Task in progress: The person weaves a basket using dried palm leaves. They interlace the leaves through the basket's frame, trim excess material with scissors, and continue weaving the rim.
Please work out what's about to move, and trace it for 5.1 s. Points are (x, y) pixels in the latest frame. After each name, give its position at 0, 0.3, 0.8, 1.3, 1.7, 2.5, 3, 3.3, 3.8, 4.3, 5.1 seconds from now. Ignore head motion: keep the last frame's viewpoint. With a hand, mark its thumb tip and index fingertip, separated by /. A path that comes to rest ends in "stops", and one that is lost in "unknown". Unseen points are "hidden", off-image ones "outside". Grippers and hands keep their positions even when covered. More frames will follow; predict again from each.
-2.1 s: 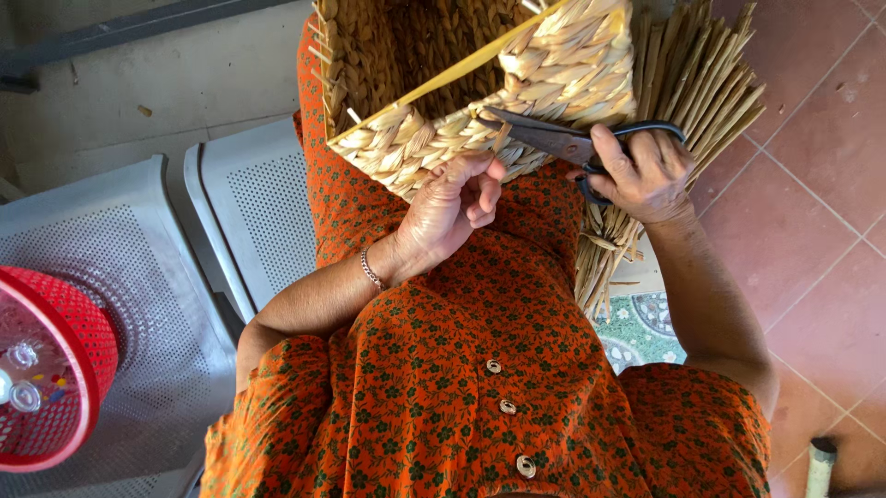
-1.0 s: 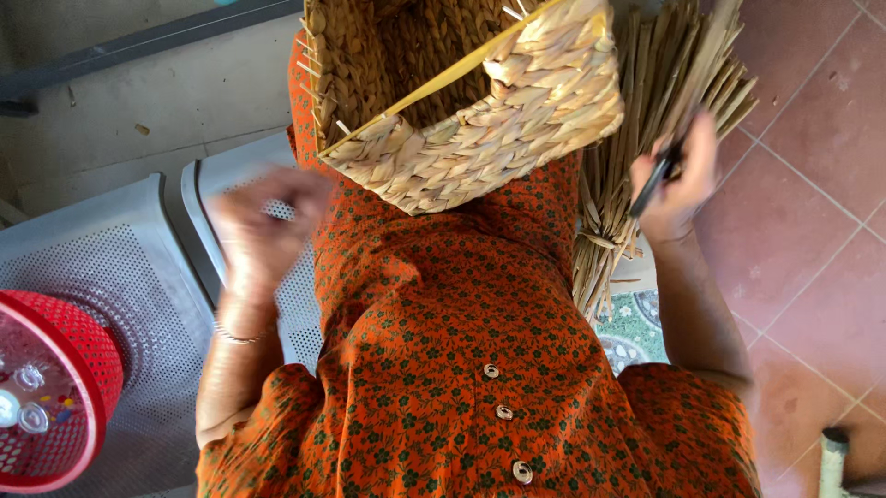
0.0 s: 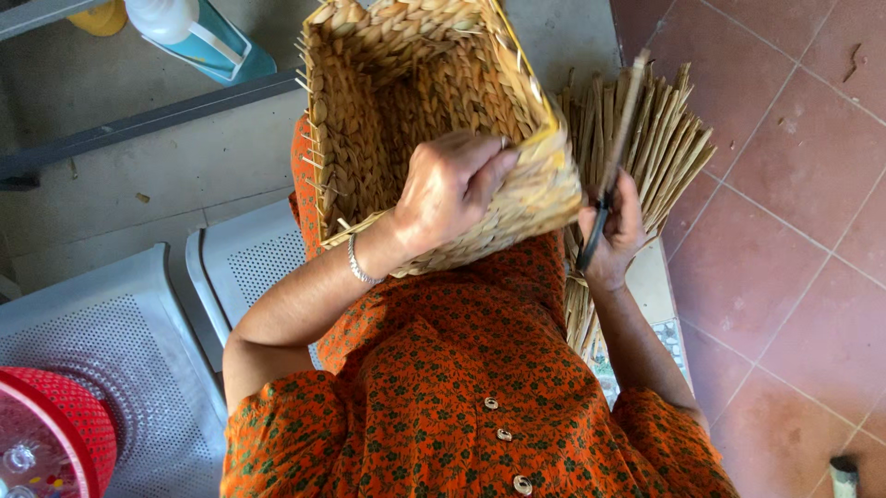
woven rectangular basket: (436, 127) (449, 124) (458, 129) (501, 146) (541, 160) (565, 170) (569, 149) (568, 148) (554, 126) (546, 121) (529, 120)
black-handled scissors: (609, 180) (637, 184) (690, 110) (752, 130) (800, 173) (805, 286) (812, 250) (834, 175) (812, 165) (762, 188) (732, 177)
left hand: (507, 153)/(486, 162) (430, 132)/(413, 152) (423, 258)/(396, 258) (483, 322)/(435, 309) (465, 299)/(434, 282) (448, 299)/(445, 275) (463, 250)/(444, 223) (439, 150)/(432, 152) (420, 87)/(423, 66) (411, 85)/(418, 57) (504, 104)/(505, 95)
right hand: (582, 205)/(615, 167) (613, 217)/(626, 186) (718, 102)/(694, 93) (782, 121)/(736, 76) (855, 153)/(815, 134) (848, 241)/(824, 199) (844, 226)/(822, 182) (865, 156)/(832, 124) (819, 183)/(822, 147) (757, 194)/(774, 165) (701, 176)/(750, 151)

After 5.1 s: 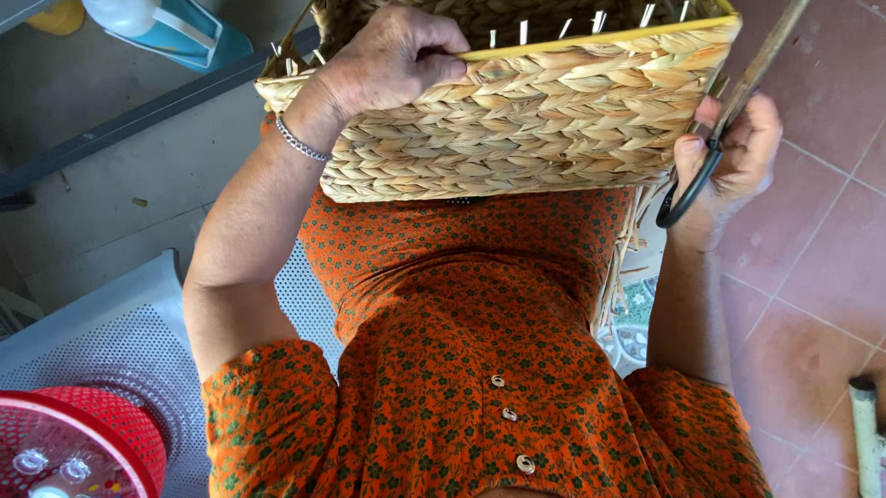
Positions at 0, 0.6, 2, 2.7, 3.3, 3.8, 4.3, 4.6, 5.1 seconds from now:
woven rectangular basket: (498, 90) (488, 78) (472, 109) (468, 96) (485, 103) (471, 133) (478, 106) (492, 108) (475, 126)
black-handled scissors: (720, 131) (724, 143) (642, 96) (646, 115) (651, 123) (637, 173) (705, 173) (706, 165) (699, 170)
left hand: (466, 76)/(468, 66) (626, 39)/(567, 65) (311, 92)/(351, 99) (312, 72)/(348, 70) (364, 130)/(363, 126) (384, 160)/(374, 155) (382, 164)/(376, 167) (401, 165)/(382, 174) (374, 173)/(367, 182)
right hand: (686, 133)/(740, 101) (707, 158)/(740, 115) (630, 126)/(626, 69) (613, 134)/(640, 99) (618, 149)/(636, 110) (631, 152)/(642, 125) (691, 166)/(720, 153) (690, 173)/(712, 170) (687, 178)/(704, 173)

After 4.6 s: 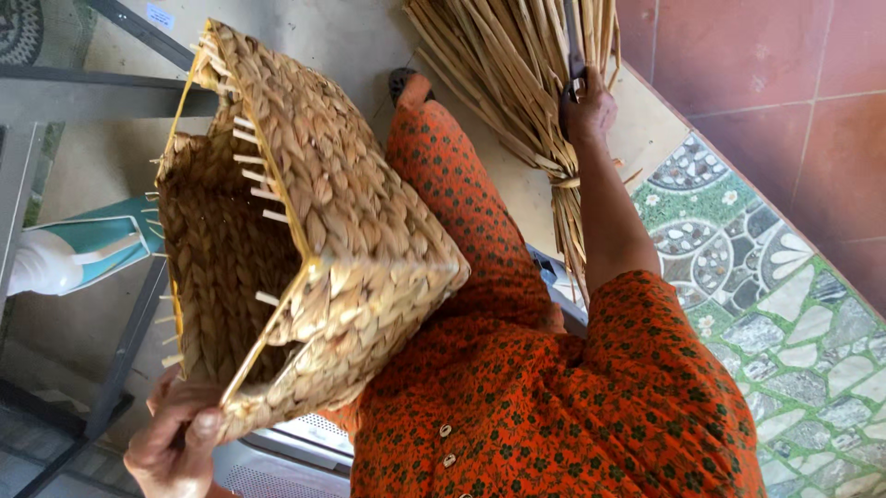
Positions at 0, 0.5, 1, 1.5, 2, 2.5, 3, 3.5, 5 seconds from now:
woven rectangular basket: (298, 228) (311, 231) (278, 264) (253, 286) stops
black-handled scissors: (574, 58) (577, 58) (580, 133) (537, 169) (554, 164) (540, 199) (579, 194) (598, 204) (466, 130)
long dried palm leaf strip: hidden hidden hidden hidden hidden (517, 240) (548, 241) (521, 284) (294, 161)
left hand: (219, 411)/(221, 412) (220, 408)/(229, 404) (181, 421)/(149, 403) (444, 255)/(492, 215) (391, 300)/(384, 256) (471, 237)/(480, 220) (483, 254)/(476, 250) (376, 308)/(370, 306) (95, 415)/(75, 388)
right hand: (565, 77)/(584, 59) (571, 73)/(584, 57) (558, 145)/(575, 117) (537, 195)/(546, 174) (543, 183)/(553, 164) (542, 214)/(552, 192) (556, 214)/(595, 196) (583, 212)/(613, 208) (471, 180)/(437, 99)

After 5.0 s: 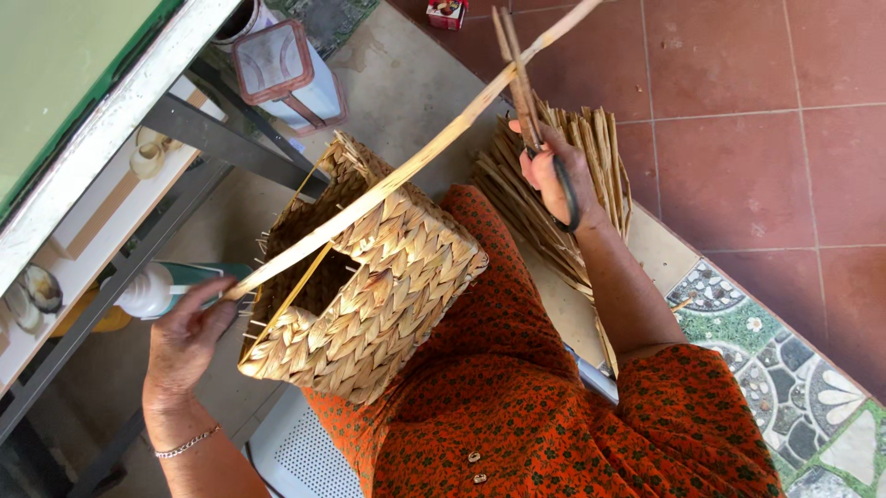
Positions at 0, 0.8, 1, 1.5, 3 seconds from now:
woven rectangular basket: (363, 270) (378, 247) (360, 242) (367, 252) (386, 227)
black-handled scissors: (533, 131) (463, 194) (485, 211) (478, 184) (459, 269)
long dried palm leaf strip: (415, 163) (430, 224) (443, 199) (420, 125) (381, 195)
left hand: (229, 300)/(227, 277) (382, 297)/(388, 274) (374, 293)/(383, 275) (354, 292)/(364, 273) (370, 205)/(392, 197)
right hand: (534, 152)/(516, 121) (462, 222)/(455, 184) (489, 242)/(471, 193) (467, 214)/(468, 163) (473, 304)/(443, 258)

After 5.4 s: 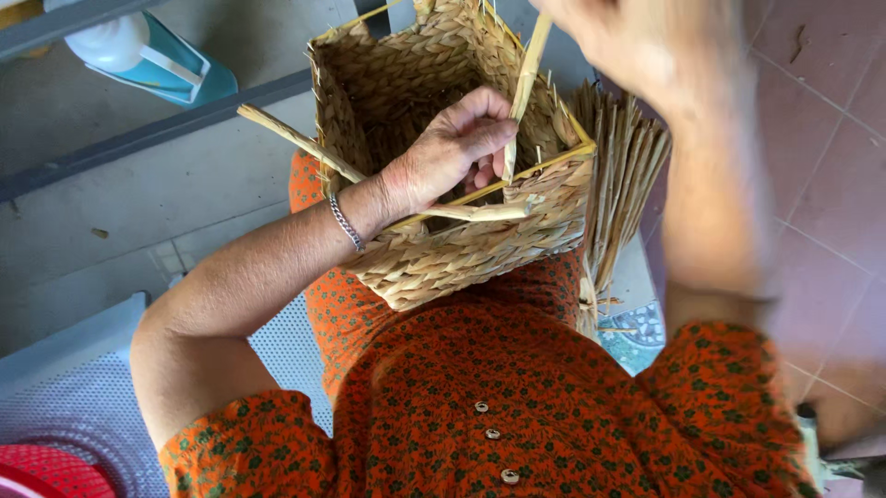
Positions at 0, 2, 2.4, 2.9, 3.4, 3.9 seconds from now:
woven rectangular basket: (450, 152) hidden (450, 178) (451, 168) (444, 168) (441, 175)
long dried palm leaf strip: (526, 83) (247, 331) (300, 318) stops
short dried palm leaf strip: (367, 180) hidden (543, 124) (600, 144) (575, 176) (606, 208)
left hand: (511, 128)/(505, 134) (224, 268)/(231, 267) (257, 213)/(241, 194) (470, 170)/(472, 180) (494, 177)/(491, 188) (501, 217)/(488, 207)

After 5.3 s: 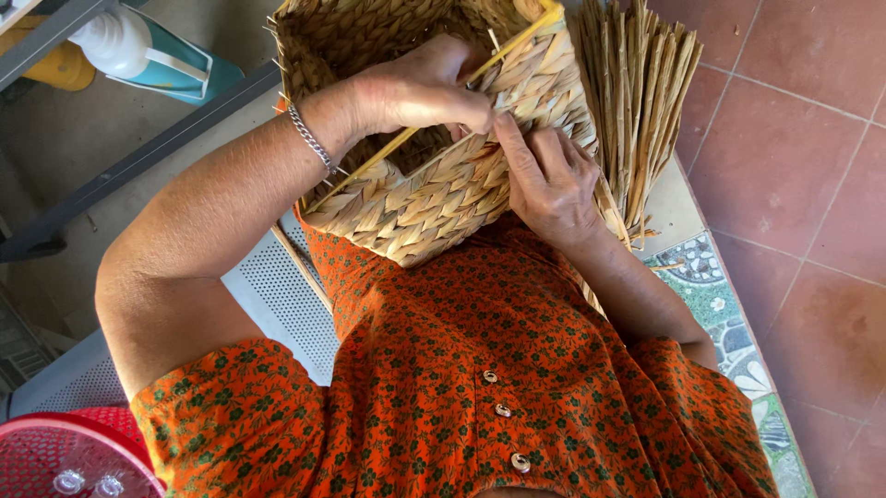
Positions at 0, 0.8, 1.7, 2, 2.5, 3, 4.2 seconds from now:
short dried palm leaf strip: (605, 205) (600, 220) (547, 145) (610, 187) (577, 195) (515, 142) (509, 114)
left hand: (489, 118)/(488, 106) (487, 121)/(497, 114) (509, 105)/(517, 95) (506, 100)/(510, 95) (479, 102)/(489, 100) (475, 118)/(493, 102) (479, 108)/(499, 100)
right hand: (520, 143)/(502, 113) (510, 139)/(508, 132) (534, 107)/(540, 109) (525, 116)/(525, 103) (545, 171)/(535, 147) (540, 158)/(553, 171) (523, 135)/(536, 123)

